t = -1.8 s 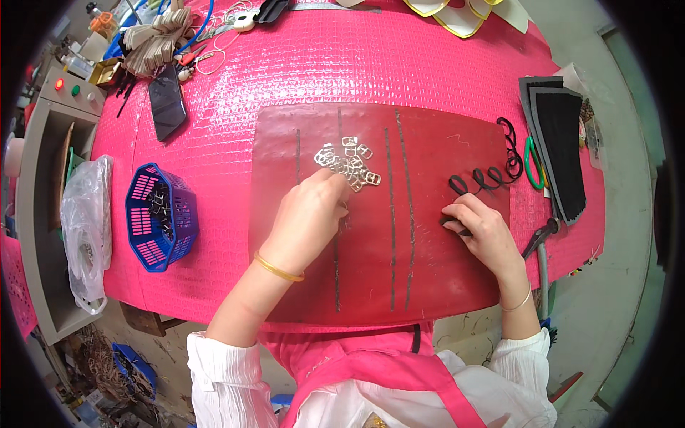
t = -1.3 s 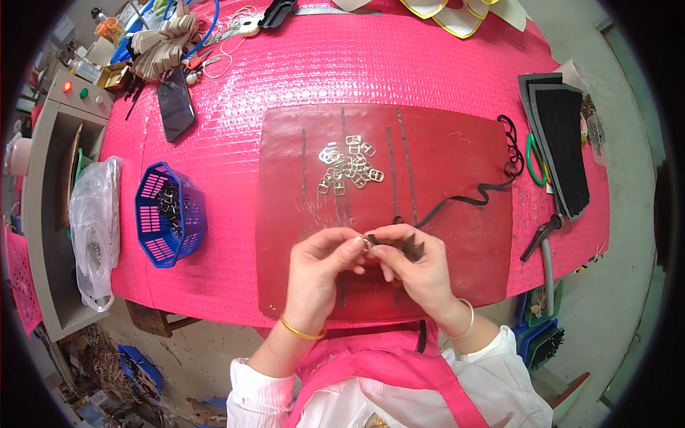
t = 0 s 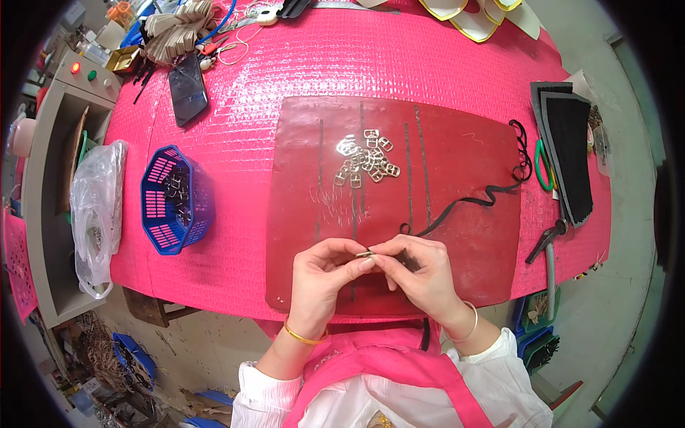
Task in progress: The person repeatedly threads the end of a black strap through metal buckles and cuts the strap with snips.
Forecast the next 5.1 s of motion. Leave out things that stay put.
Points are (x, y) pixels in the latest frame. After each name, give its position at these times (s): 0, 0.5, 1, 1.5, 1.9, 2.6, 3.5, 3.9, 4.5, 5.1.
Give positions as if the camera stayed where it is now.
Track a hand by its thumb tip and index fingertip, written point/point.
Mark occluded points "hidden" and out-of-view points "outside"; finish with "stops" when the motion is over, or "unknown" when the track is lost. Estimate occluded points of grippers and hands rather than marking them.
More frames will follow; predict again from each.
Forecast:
long black strap: (489, 194) (487, 198) (472, 197) stops
thread snips with red handle: (408, 261) (417, 252) (417, 253) (411, 254) (425, 275) (432, 269) (445, 251) (436, 284) (430, 278) (432, 253)
silver metal buckle: (365, 255) (365, 260) (360, 263) (369, 275) (375, 265) (378, 256) (391, 241) (397, 237) (391, 248) (386, 252)
left hand: (362, 259)/(362, 248) (363, 267)/(365, 260) (348, 262)/(353, 249) (357, 271)/(364, 256) (366, 268)/(368, 257) (371, 259)/(371, 249) (389, 249)/(390, 248) (396, 246)/(396, 246) (391, 259)/(383, 249) (389, 265)/(387, 256)
right hand: (378, 257)/(372, 251) (384, 257)/(384, 255) (385, 253)/(382, 255) (374, 263)/(375, 261) (380, 278)/(382, 258) (395, 263)/(394, 256) (412, 240)/(416, 238) (414, 258)/(413, 247) (404, 251)/(403, 246) (395, 254)/(392, 245)

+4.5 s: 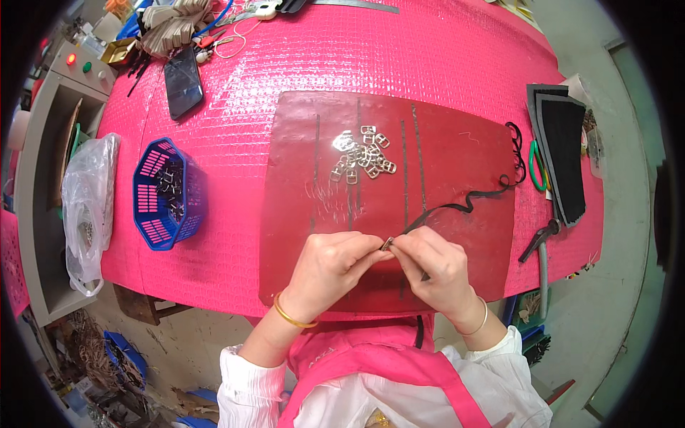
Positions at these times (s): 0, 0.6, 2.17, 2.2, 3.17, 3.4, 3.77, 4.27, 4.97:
long black strap: (470, 197) (470, 199) (461, 197) (460, 197) (470, 198) (467, 200) (424, 153) (492, 158) (483, 156)
thread snips with red handle: (425, 275) (428, 250) (387, 280) (386, 280) (391, 275) hidden hidden hidden (432, 218)
silver metal buckle: (386, 245) (382, 249) (358, 272) (358, 272) hidden hidden hidden hidden hidden
left hand: (386, 256)/(378, 246) (385, 262)/(383, 253) (354, 276)/(360, 267) (354, 277)/(360, 268) (368, 241)/(365, 232) (367, 253)/(368, 239) (254, 232)/(257, 227) (393, 232)/(394, 222) (337, 211)/(341, 202)
right hand: (400, 248)/(398, 242) (391, 251)/(388, 242) (381, 267)/(354, 251) (380, 268)/(352, 252) (375, 274)/(363, 255) (387, 240)/(373, 217) (537, 118)/(540, 117) (413, 228)/(402, 208) (407, 199)/(401, 198)

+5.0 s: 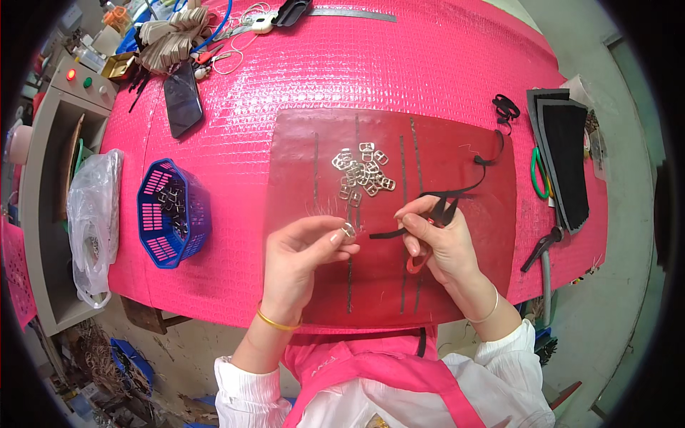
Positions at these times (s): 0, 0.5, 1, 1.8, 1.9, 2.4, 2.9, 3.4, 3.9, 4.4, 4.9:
long black strap: (482, 171) (470, 170) (476, 173) (464, 177) (462, 183) (456, 179) (464, 181) (456, 180) (455, 180) (459, 181) (444, 185)
thread snips with red handle: (430, 235) (414, 242) (420, 245) (431, 266) (434, 270) (442, 273) (414, 297) (410, 293) (425, 269) (424, 262) (401, 284)
silver metal buckle: (348, 230) (367, 256) (373, 256) (387, 258) (391, 264) (394, 246) (396, 250) (383, 265) (382, 269) (384, 255) (358, 264)
left hand: (336, 230)/(341, 221) (355, 255)/(363, 243) (362, 261)/(367, 240) (378, 257)/(378, 236) (382, 254)/(385, 236) (391, 253)/(388, 252) (393, 254)/(396, 250) (383, 276)/(376, 265) (384, 282)/(381, 274) (370, 270)/(369, 248) (360, 270)/(364, 260)
right hand: (405, 217)/(400, 215) (387, 227)/(384, 229) (384, 243)/(383, 235) (396, 263)/(398, 259) (401, 267)/(402, 263) (423, 257)/(415, 247) (414, 281)/(398, 258) (405, 275)/(395, 264) (394, 276)/(388, 270) (387, 265)/(389, 250) (382, 275)/(383, 274)

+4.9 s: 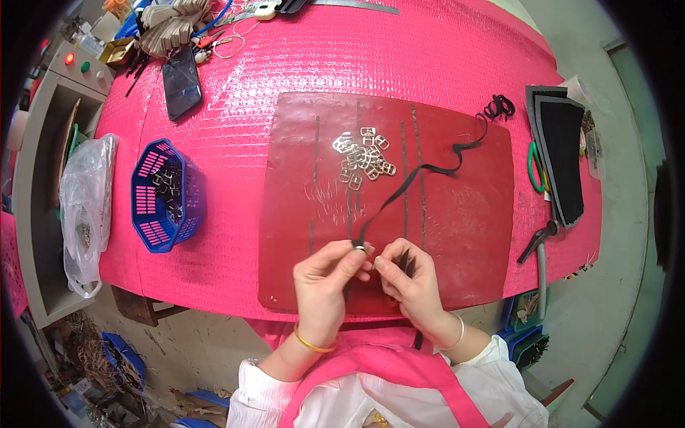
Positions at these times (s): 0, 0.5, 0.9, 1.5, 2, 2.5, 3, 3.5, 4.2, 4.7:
long black strap: (447, 171) (432, 165) (436, 165) (439, 156) (457, 178) (449, 175) (449, 180) (434, 169) (438, 173) (435, 157)
thread snips with red handle: (402, 270) (389, 272) (389, 268) (396, 288) (430, 251) (423, 244) (413, 257) (424, 236) (411, 246) (430, 262)
silver metal buckle: (360, 248) (357, 264) (358, 267) hidden hidden hidden hidden hidden hidden hidden
silver metal buckle: hidden hidden hidden hidden hidden (375, 238) (370, 250) (356, 254) (377, 266) (386, 252)
left hand: (362, 255)/(366, 244) (355, 270)/(362, 259) (346, 273)/(348, 265) (377, 251)/(372, 245) (343, 174)/(339, 167) (367, 240)/(366, 231) (367, 256)/(367, 245) (346, 254)/(351, 240) (366, 266)/(371, 252) (379, 260)/(379, 245)
right hand: (384, 260)/(385, 259) (384, 262)/(353, 246) (378, 256)/(357, 250) (379, 295)/(366, 272) (400, 247)/(396, 245) (387, 235)/(382, 227) (377, 250)/(375, 249) (392, 232)/(394, 236) (381, 253)/(380, 249) (395, 260)/(397, 253)

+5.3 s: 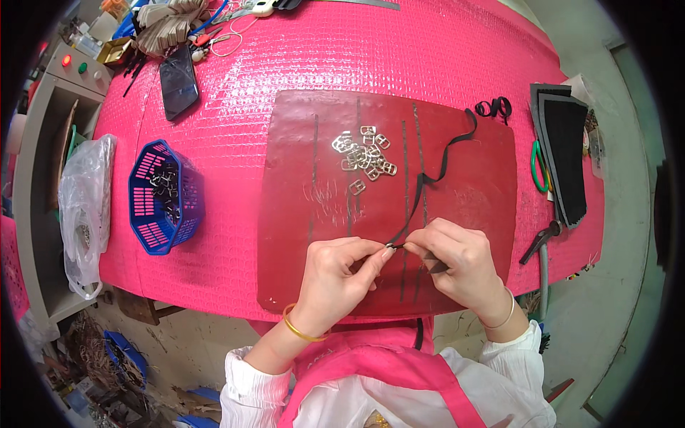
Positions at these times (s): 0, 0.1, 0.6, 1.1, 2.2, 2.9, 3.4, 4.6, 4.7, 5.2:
long black strap: (437, 179) (433, 179) (427, 176) (428, 177) (430, 172) (448, 182) (442, 180) (444, 168) (442, 169) (423, 167)
thread snips with red handle: (436, 263) (434, 264) (410, 283) (415, 276) (407, 271) (392, 282) (387, 280) (426, 223) (423, 225) (435, 250)
silver metal buckle: (390, 245) (388, 244) (388, 241) (384, 248) (376, 250) (365, 271) hidden hidden hidden hidden
silver metal buckle: (358, 187) (358, 187) (358, 187) (358, 187) (358, 187) (358, 187) (358, 187) (359, 226) (359, 236) (371, 251)
left hand: (387, 252)/(386, 251) (385, 249)/(385, 250) (385, 244)/(389, 238) (378, 256)/(379, 246) (376, 263)/(378, 252) (360, 276)/(368, 268) (219, 207)/(209, 191) (353, 228)/(359, 220) (350, 236)/(359, 225) (360, 251)/(368, 236)
right hand: (419, 252)/(412, 243) (417, 251)/(411, 244) (403, 274)/(391, 252) (403, 254)/(397, 246) (388, 252)/(386, 261) (381, 269)/(353, 257) (371, 273)/(386, 299) (390, 218)/(395, 221) (385, 221)/(390, 224) (388, 242)/(389, 234)

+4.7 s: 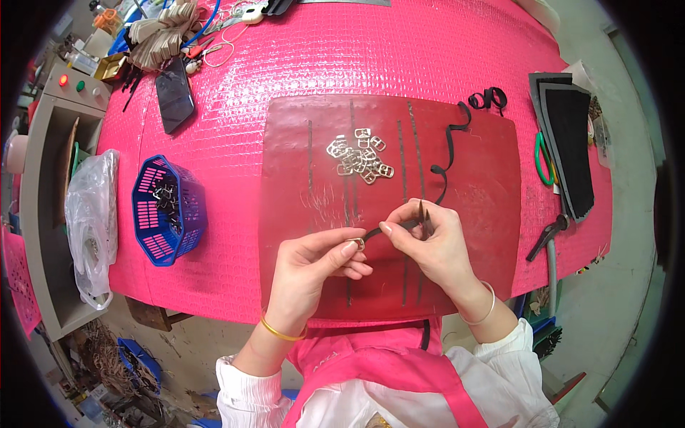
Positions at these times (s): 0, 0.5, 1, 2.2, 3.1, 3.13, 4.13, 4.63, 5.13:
long black strap: (441, 170) (419, 169) (431, 165) (425, 181) (434, 178) (434, 178) (443, 182) stops
thread snips with red handle: (423, 228) (435, 254) (429, 257) (419, 286) (428, 264) (425, 264) (421, 264) (411, 270) (410, 273)
silver metal buckle: (356, 243) (368, 257) (378, 257) (391, 245) (377, 269) (377, 269) (382, 256) (382, 267) (379, 266)
left hand: (349, 242)/(358, 230) (359, 257)/(366, 242) (375, 260)/(378, 237) (391, 252)/(394, 250) (381, 284)/(377, 273) (380, 283)/(376, 272) (374, 270)/(374, 260) (374, 272)/(374, 265) (377, 278)/(374, 261)
right hand: (385, 225)/(390, 228) (386, 247)/(388, 238) (391, 256)/(393, 251) (403, 260)/(404, 257) (393, 275)/(386, 269) (392, 275)/(386, 267) (389, 258)/(392, 253) (382, 268)/(389, 263) (382, 260)/(389, 274)

